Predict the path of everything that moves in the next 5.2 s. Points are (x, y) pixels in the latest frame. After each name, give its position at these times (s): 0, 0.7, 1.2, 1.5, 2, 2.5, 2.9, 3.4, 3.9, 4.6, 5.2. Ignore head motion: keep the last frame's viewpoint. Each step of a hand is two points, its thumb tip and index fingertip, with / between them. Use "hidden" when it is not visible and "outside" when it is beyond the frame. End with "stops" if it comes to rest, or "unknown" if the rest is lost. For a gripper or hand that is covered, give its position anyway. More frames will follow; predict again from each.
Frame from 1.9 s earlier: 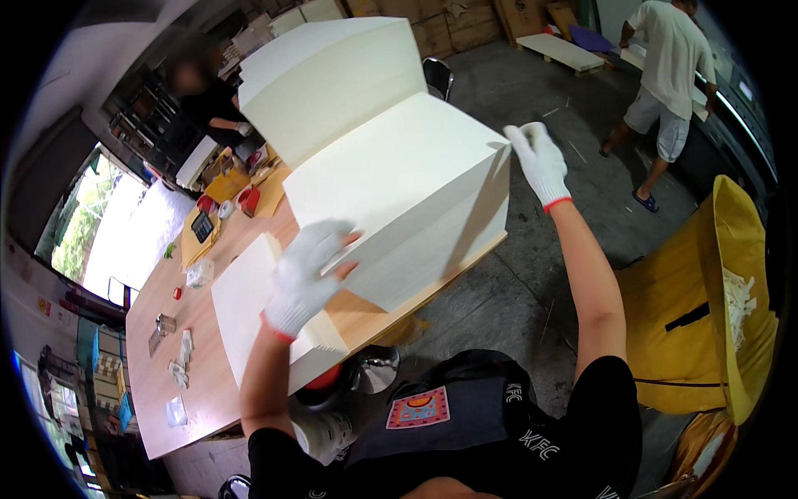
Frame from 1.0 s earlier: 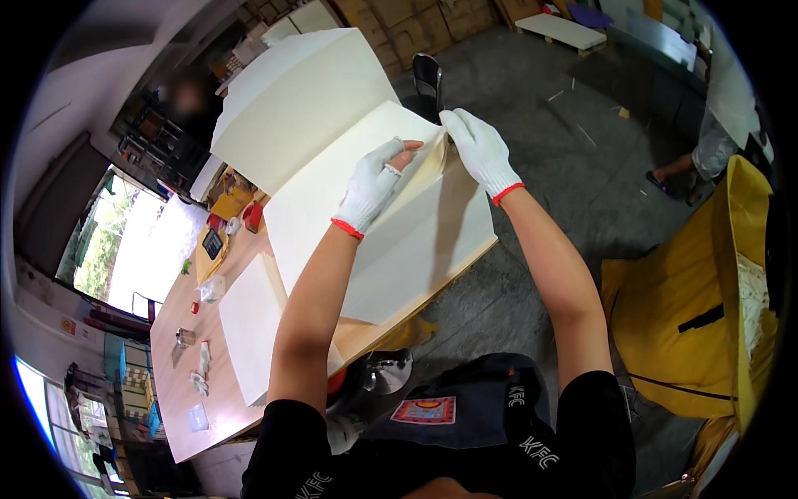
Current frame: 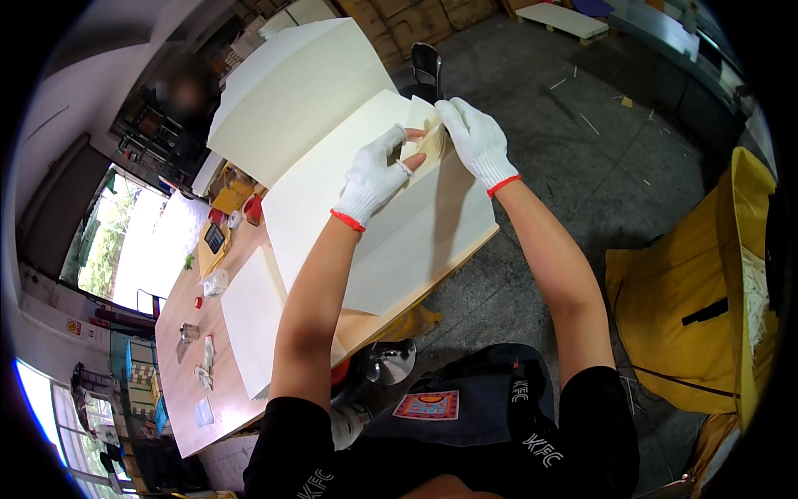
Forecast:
left hand: (424, 158)/(418, 138) (418, 155)/(419, 141) (415, 146)/(414, 130) (424, 160)/(419, 147) (413, 147)/(417, 132) (425, 161)/(419, 142) (417, 156)/(420, 142) (419, 157)/(419, 141) (425, 163)/(419, 143) (409, 149)/(423, 139) (426, 162)/(422, 139)

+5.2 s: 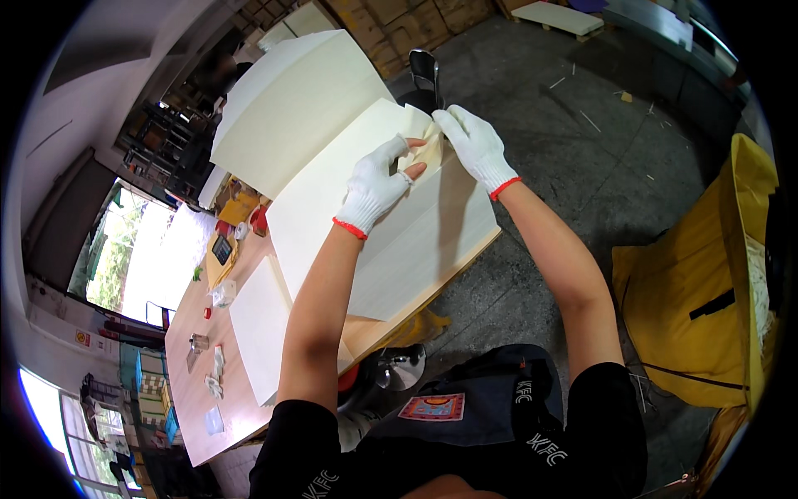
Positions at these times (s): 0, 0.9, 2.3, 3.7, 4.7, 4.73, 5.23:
batch of white paper sheets: (344, 181) (345, 181) (209, 276) (269, 334) stops
left hand: (423, 168)/(418, 145) (421, 167)/(415, 152) (176, 310)/(172, 294) (280, 397)/(268, 390) (278, 400)/(272, 395) stops
right hand: (439, 112)/(450, 131) (438, 115)/(451, 132) (310, 309)/(281, 265) (323, 357)/(306, 332) (332, 350)/(316, 343) stops

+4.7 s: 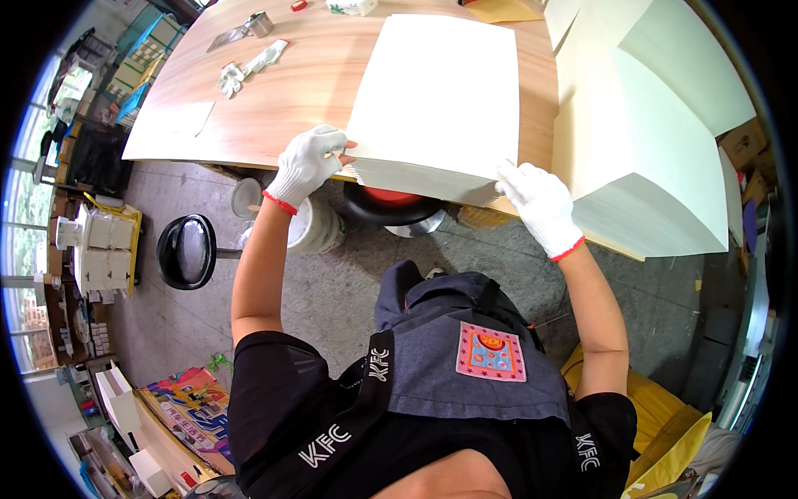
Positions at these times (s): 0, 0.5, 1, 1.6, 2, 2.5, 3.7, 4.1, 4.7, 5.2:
batch of white paper sheets: (439, 94) (440, 93) (441, 96) (460, 76) stops
batch of white paper sheets: (648, 131) (648, 131) (648, 131) (648, 131) (643, 111) stops
left hand: (348, 160)/(346, 148) (347, 157)/(344, 149) (343, 151)/(339, 149) (630, 154)/(651, 146) (699, 186)/(706, 186) (709, 202)/(711, 198) (706, 212)/(710, 199) (707, 214)/(710, 202) (708, 205)/(710, 198) (703, 213)/(706, 197)
right hand: (501, 186)/(495, 162) (499, 188)/(494, 161) (486, 206)/(491, 159) (728, 232)/(733, 231) (726, 203)/(725, 210) (736, 216)/(719, 214) (732, 212)/(716, 213) stops

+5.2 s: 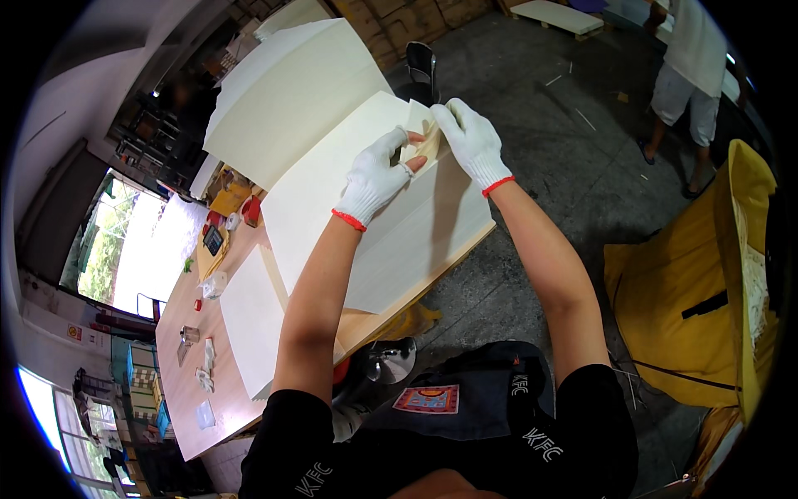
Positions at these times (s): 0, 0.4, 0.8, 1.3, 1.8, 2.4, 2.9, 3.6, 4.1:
left hand: (423, 161)/(414, 144) (411, 151)/(415, 136) (422, 161)/(416, 145) (413, 158)/(420, 142) (405, 147)/(416, 133) (422, 159)/(420, 142) (417, 153)/(417, 141) (422, 158)/(415, 143) (390, 175)/(390, 143)
right hand: (436, 107)/(446, 123) (435, 108)/(445, 125) (435, 108)/(444, 123) (432, 110)/(445, 125) (442, 133)/(459, 127) (438, 110)/(450, 125) (438, 111)/(449, 128) (439, 112)/(448, 127) (462, 105)/(469, 110)

